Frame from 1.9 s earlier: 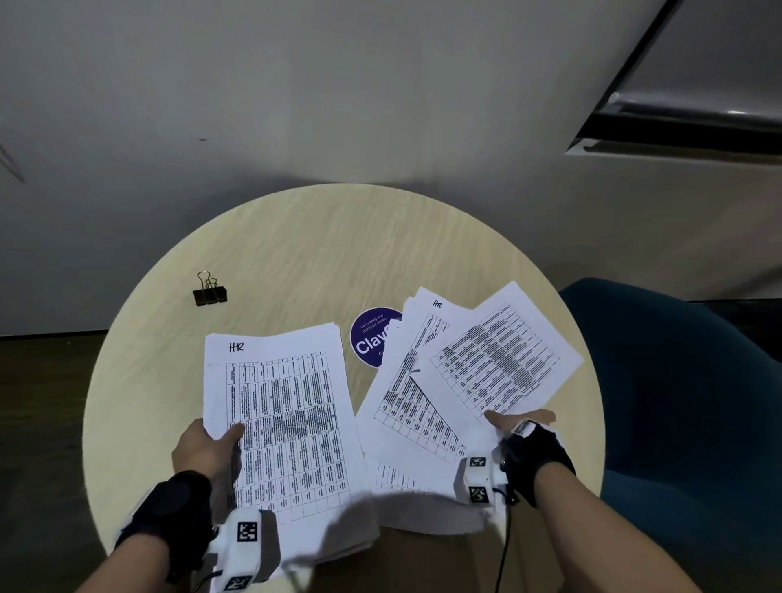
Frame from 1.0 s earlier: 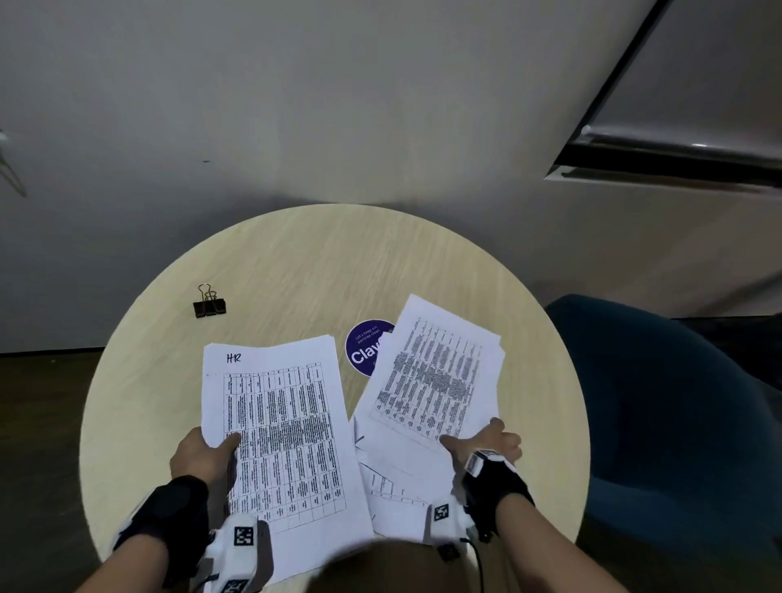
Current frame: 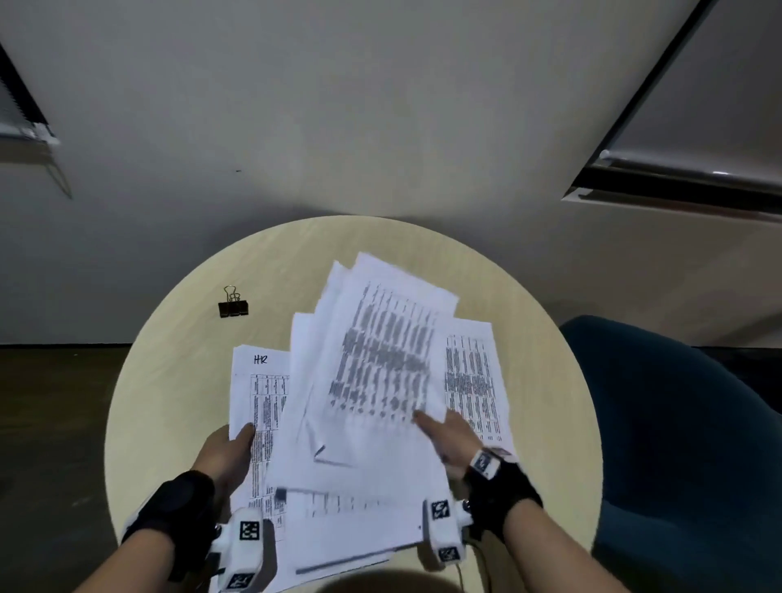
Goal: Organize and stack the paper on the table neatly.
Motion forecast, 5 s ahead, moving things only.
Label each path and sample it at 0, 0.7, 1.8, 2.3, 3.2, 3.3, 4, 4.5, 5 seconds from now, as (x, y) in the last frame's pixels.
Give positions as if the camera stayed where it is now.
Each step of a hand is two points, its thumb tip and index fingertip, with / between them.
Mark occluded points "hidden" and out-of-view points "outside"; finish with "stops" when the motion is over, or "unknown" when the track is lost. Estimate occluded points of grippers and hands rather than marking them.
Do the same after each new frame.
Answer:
thick stack of printed papers: (263, 434) (335, 395) (367, 336) (364, 385) (348, 405) (341, 421) (321, 421) (317, 412) (305, 395)
thin set of printed sheets: (470, 385) (470, 385) (470, 385) (470, 385) (470, 385) (470, 385) (459, 385) (500, 365) (386, 384)
left hand: (253, 419)/(258, 432) (283, 393)/(287, 373) (282, 338)/(317, 321) (287, 365)/(316, 362) (245, 405)/(249, 388) (273, 411)/(257, 391) (259, 437)/(250, 439) (250, 433)/(250, 442) (283, 448)/(277, 448)
right hand: (403, 419)/(413, 418) (371, 391)/(385, 390) (436, 299)/(429, 248) (424, 357)/(409, 352) (432, 417)/(430, 412) (431, 412)/(427, 402) (471, 431)/(514, 421) (504, 414)/(508, 417) (387, 421)/(401, 430)

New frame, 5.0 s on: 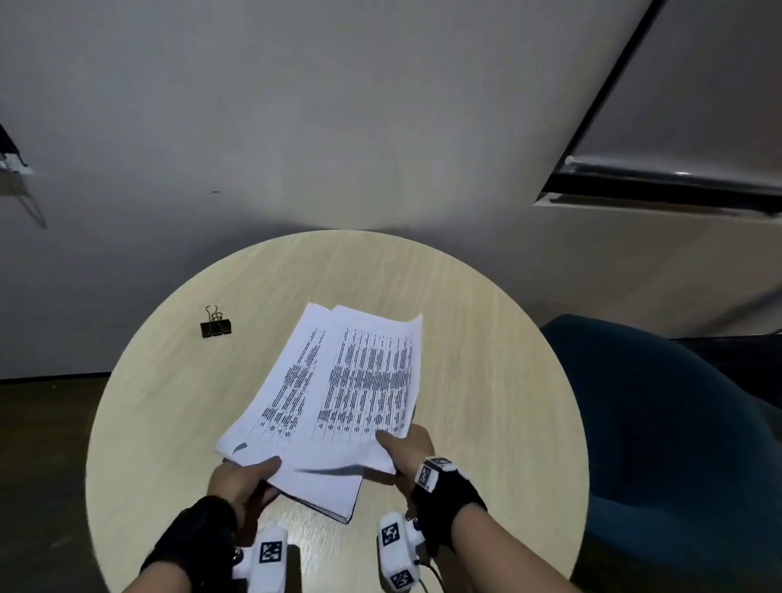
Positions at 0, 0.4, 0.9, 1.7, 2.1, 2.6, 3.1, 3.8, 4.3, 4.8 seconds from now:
thick stack of printed papers: (291, 410) (293, 410) (341, 406) (347, 383) (337, 395) (351, 371) (341, 363) (347, 359) (347, 356) (342, 362)
left hand: (271, 465)/(265, 465) (256, 425)/(248, 435) (297, 408)/(275, 430) (293, 401)/(295, 378) (299, 379)/(297, 378) (317, 374)/(319, 350) (315, 371)/(312, 342) (305, 367)/(299, 361) (285, 387)/(285, 371) (275, 420)/(287, 418)
right hand: (373, 429)/(389, 437) (387, 425)/(399, 438) (360, 411)/(395, 397) (381, 401)/(396, 371) (388, 411)/(386, 379) (389, 387)/(399, 370) (386, 358)/(405, 348) (402, 375)/(405, 365) (405, 376)/(403, 374) (408, 379)/(400, 373)

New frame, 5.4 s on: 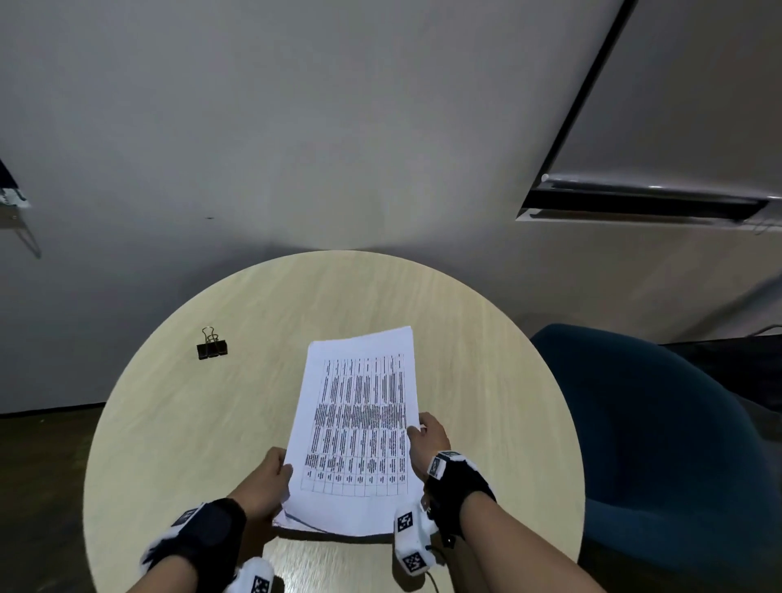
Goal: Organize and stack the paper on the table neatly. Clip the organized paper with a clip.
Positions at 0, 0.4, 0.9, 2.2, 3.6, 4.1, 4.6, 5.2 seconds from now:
thick stack of printed papers: (357, 428) (355, 445) (356, 447) (348, 452) (348, 452) (358, 444) (355, 464) (355, 480)
black binder clip: (211, 347) (211, 347) (211, 347) (216, 343) (356, 387) (399, 402) (392, 415) (390, 430)
left hand: (295, 470)/(294, 466) (299, 502)/(294, 493) (288, 542)/(278, 556) (215, 340)/(198, 338) (346, 359)/(367, 356) (352, 353)/(345, 352) (336, 402)/(338, 366) (354, 385)/(342, 386)
right hand: (411, 427)/(416, 418) (399, 490)/(423, 453) (414, 529)/(426, 489) (316, 390)/(318, 375) (362, 392)/(366, 383) (395, 398)/(418, 405) (389, 411)/(402, 410) (386, 426)/(399, 419)

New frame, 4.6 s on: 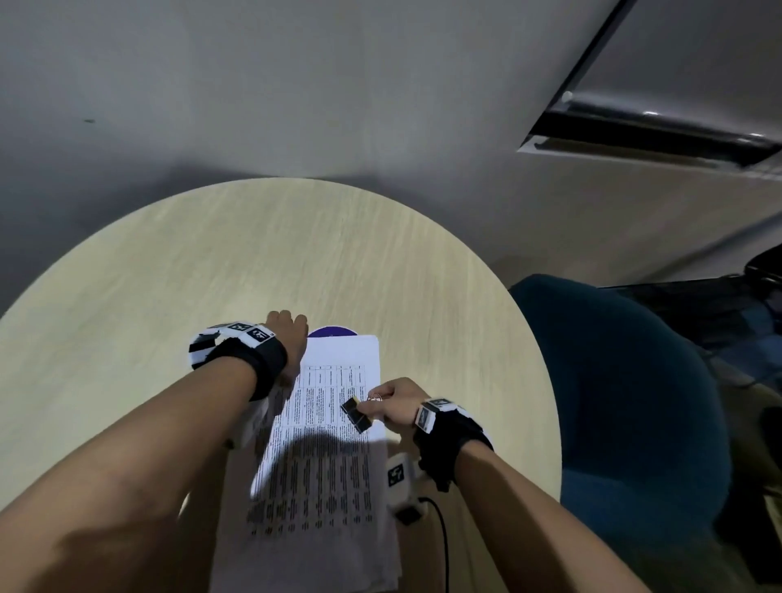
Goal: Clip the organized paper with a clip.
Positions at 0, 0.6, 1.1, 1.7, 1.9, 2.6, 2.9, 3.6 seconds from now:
thick stack of printed papers: (313, 452) (312, 474) (313, 481) (315, 479) (315, 478) (313, 475) stops
black binder clip: (357, 413) (353, 432) (369, 353) (347, 369) (351, 358) (332, 370) stops
left hand: (286, 394)/(289, 344) (309, 374)/(294, 373) (315, 372)/(314, 374) (315, 371)/(320, 369) (313, 370)/(317, 369) (307, 375)/(309, 374) stops
right hand: (353, 408)/(368, 401) (349, 425)/(366, 411) (373, 363)/(371, 332) (345, 387)/(347, 346) (349, 370)/(355, 335) (336, 366)/(342, 350) (335, 368)/(346, 358) (332, 370)/(350, 360)

